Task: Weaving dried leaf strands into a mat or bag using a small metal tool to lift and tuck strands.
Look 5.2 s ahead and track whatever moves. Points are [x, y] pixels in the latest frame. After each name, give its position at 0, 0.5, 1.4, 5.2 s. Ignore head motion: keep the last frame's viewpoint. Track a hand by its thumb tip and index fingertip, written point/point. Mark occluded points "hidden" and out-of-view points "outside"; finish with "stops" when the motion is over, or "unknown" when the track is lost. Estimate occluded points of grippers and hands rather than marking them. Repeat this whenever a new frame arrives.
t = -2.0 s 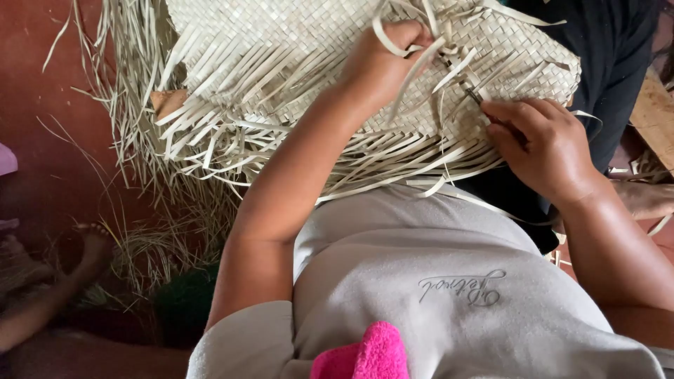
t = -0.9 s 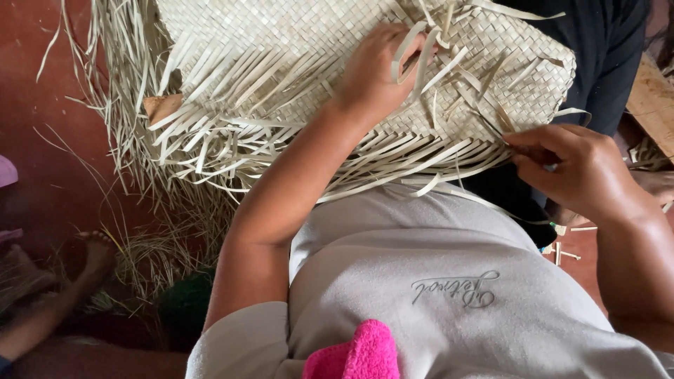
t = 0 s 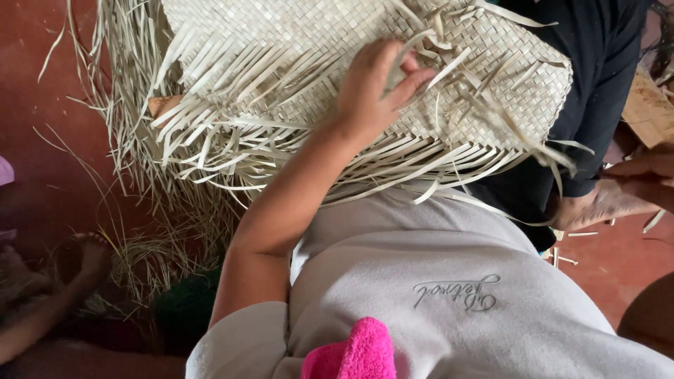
woven leaf bag: [348, 69] [339, 73] [341, 70] [330, 70]
small metal weaving tool: [602, 175] [581, 151] [529, 175] [500, 93]
left hand: [429, 73]/[410, 72] [448, 123]/[456, 105] [451, 118]/[471, 86] unknown
right hand: [634, 186]/[613, 174] [582, 161]/[582, 132] [507, 170]/[502, 160] [485, 106]/[501, 111]

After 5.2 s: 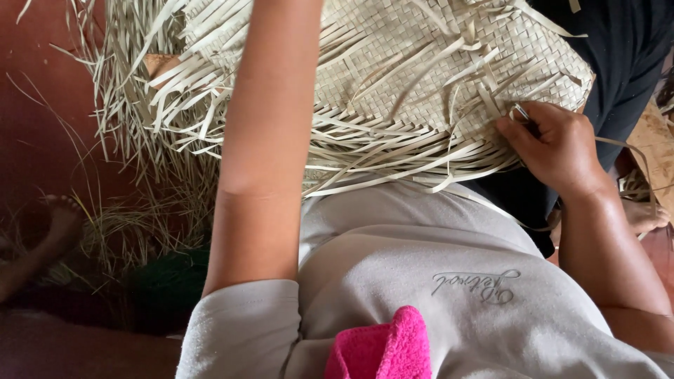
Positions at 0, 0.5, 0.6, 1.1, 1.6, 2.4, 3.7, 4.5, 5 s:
woven leaf bag: [358, 63] [357, 62] [360, 61] [362, 63] [368, 66] [372, 61] [372, 61] [383, 59] [380, 58]
small metal weaving tool: [522, 114] [510, 121] [508, 124] [511, 118] [509, 123] [537, 164] [631, 249] [500, 123] [497, 117]
right hand: [506, 125]/[521, 131] [503, 127]/[510, 112] [502, 128]/[509, 114] [499, 129]/[506, 109] [499, 132]/[512, 128] [525, 168]/[531, 162] [612, 218]/[632, 216] [519, 149]/[514, 131] [511, 145]/[506, 127]

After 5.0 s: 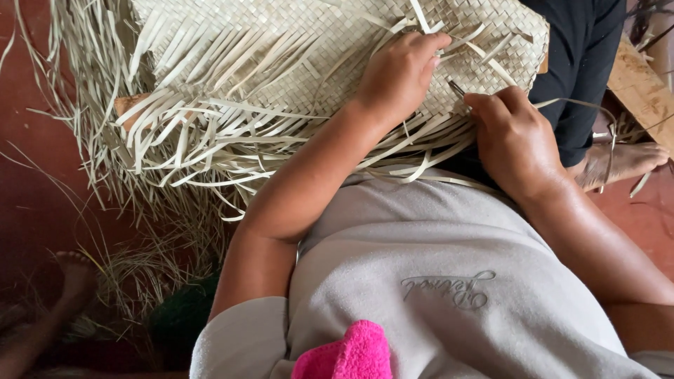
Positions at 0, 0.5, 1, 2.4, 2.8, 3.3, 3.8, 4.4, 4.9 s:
woven leaf bag: [324, 59] [325, 61] [327, 57] [316, 40] [322, 47] stops
small metal weaving tool: [458, 91] [458, 87] [452, 77] [446, 84] [446, 87] [446, 90] [446, 93] [445, 93] [443, 88]
right hand: [480, 117]/[469, 99] [479, 116]/[468, 98] [470, 102]/[465, 90] [458, 100]/[461, 85] [458, 100]/[462, 85] [444, 101]/[457, 39] [455, 101]/[484, 34] [450, 102]/[470, 45] [447, 100]/[454, 84]

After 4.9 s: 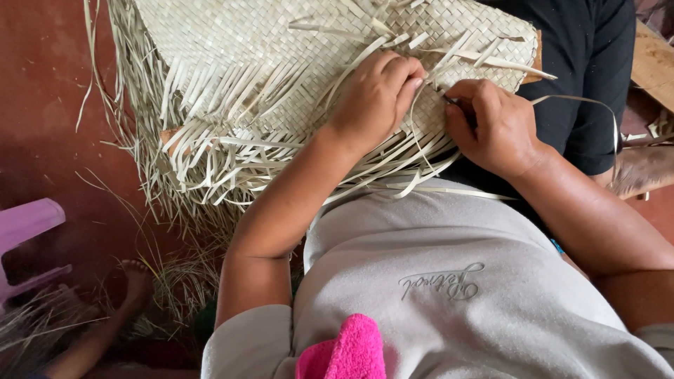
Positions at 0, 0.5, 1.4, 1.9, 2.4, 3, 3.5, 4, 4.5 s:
small metal weaving tool: [447, 97] [443, 98] [438, 95] [435, 96] [438, 99] [436, 98] [438, 97] [448, 100] [507, 157]
left hand: [418, 76]/[420, 74] [421, 87]/[419, 82] [412, 86]/[421, 82] [416, 86]/[417, 82] [416, 86]/[426, 83] [418, 85]/[427, 82] [409, 93]/[407, 83] [416, 92]/[415, 81] [420, 81]/[427, 66]
right hand: [453, 107]/[457, 92] [452, 108]/[454, 94] [451, 109]/[452, 101] [450, 108]/[450, 102] [448, 108]/[449, 102] [448, 109]/[450, 104] [454, 112]/[447, 98] [479, 127]/[452, 104] [553, 178]/[523, 156]

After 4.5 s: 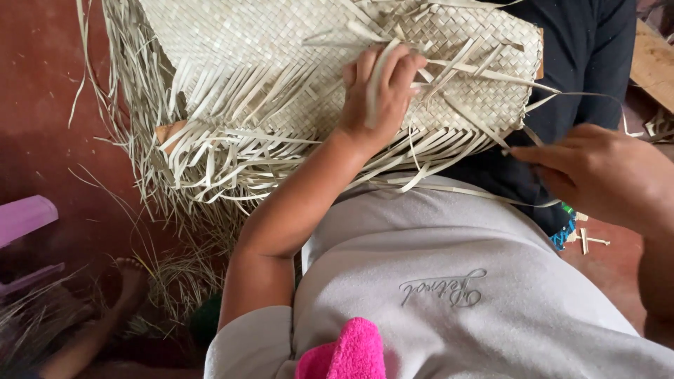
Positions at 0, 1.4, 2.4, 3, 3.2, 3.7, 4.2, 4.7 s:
left hand: [418, 75]/[425, 60] [394, 68]/[377, 57] [424, 82]/[426, 58] [413, 86]/[430, 64] [422, 87]/[430, 72] [424, 76]/[430, 66] [416, 85]/[424, 75] [432, 81]/[422, 84]
right hand: [553, 172]/[523, 151] [451, 91]/[435, 79] [460, 90]/[460, 79] [459, 106]/[456, 91] [462, 112]/[450, 92] [496, 134]/[485, 124] [513, 156]/[500, 166] [494, 164]/[489, 168]

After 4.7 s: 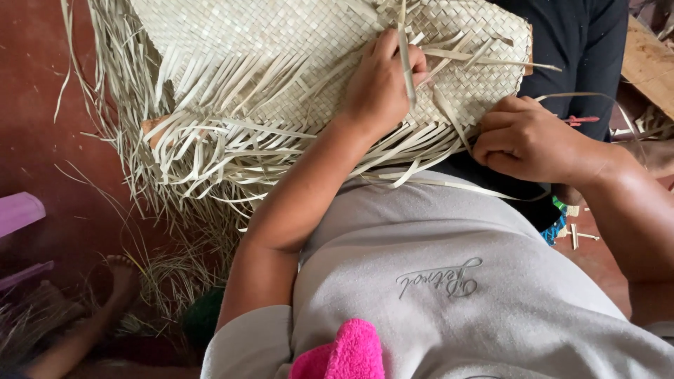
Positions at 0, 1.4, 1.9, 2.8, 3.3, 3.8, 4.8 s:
woven leaf bag: [321, 65] [337, 62] [318, 68] [317, 80] [308, 86] [315, 81] [307, 77]
small metal weaving tool: hidden outside [412, 80] [510, 50] [428, 114] [450, 113] outside
wooden backing board: [156, 131] [156, 131] [143, 151] [133, 158] [129, 162] [127, 154] [132, 153]
left hand: [426, 73]/[416, 76] [521, 183]/[570, 187] [373, 40]/[369, 28] [400, 73]/[399, 71] [348, 116]/[356, 111] unknown
right hand: [487, 157]/[483, 161] [580, 14]/[576, 5] [425, 61]/[400, 44] [465, 71]/[483, 18] [436, 97]/[400, 64] [465, 92]/[444, 70] outside

